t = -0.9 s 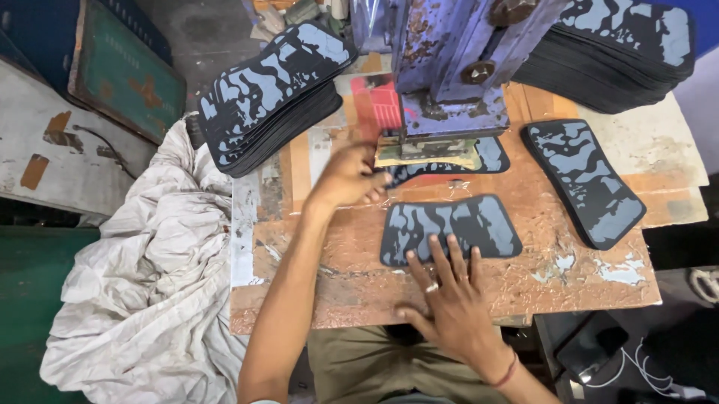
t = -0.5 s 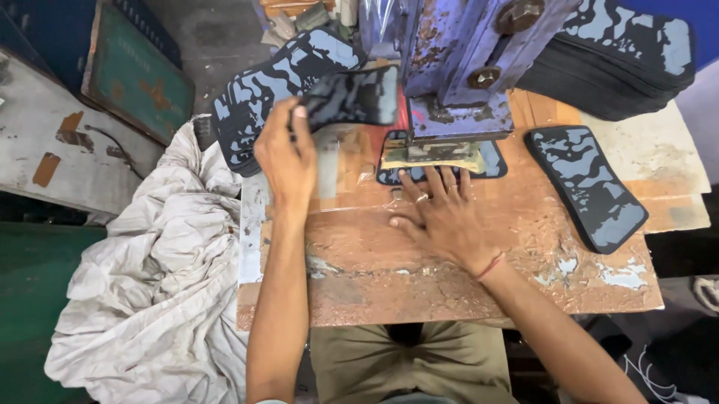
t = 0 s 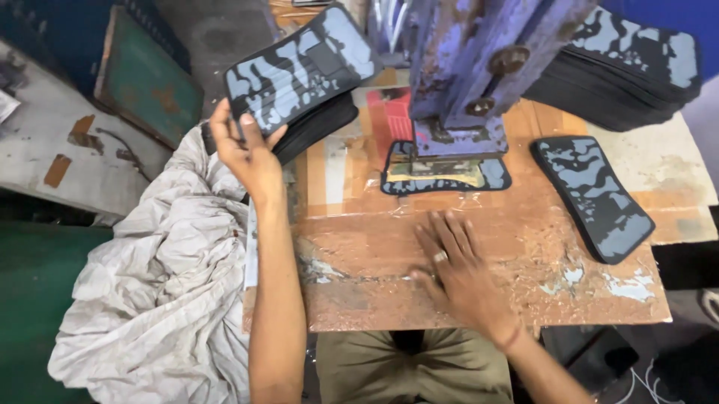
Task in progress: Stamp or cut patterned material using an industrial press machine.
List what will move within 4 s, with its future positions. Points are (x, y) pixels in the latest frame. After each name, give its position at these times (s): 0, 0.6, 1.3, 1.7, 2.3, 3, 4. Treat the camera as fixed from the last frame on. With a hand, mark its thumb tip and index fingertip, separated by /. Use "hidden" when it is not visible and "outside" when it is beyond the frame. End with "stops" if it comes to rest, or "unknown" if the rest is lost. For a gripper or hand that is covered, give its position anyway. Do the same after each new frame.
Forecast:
black and blue camouflage pad: (301, 72) (303, 76) (294, 98) (294, 98) (294, 98) hidden hidden
black and blue camouflage pad: (446, 176) (446, 176) (446, 176) (449, 174) (331, 79) (308, 67) (295, 96)
black and blue camouflage pad: (592, 195) (592, 195) (506, 224) (457, 235) (448, 172) (446, 178) (446, 178)
black and blue camouflage pad: hidden hidden (586, 220) (586, 220) (586, 220) (586, 220) (469, 241)
left hand: (245, 117)/(228, 99) (252, 118)/(235, 96) (380, 173)/(366, 156) (398, 185)/(390, 169) (280, 108)/(280, 96) (250, 111)/(251, 100) (365, 162)/(348, 124)
right hand: (411, 272)/(417, 224) (508, 234)/(526, 204) (500, 259)/(505, 238) (424, 280)/(433, 246) (396, 233)/(406, 184) (424, 290)/(429, 249) (440, 270)/(453, 247)

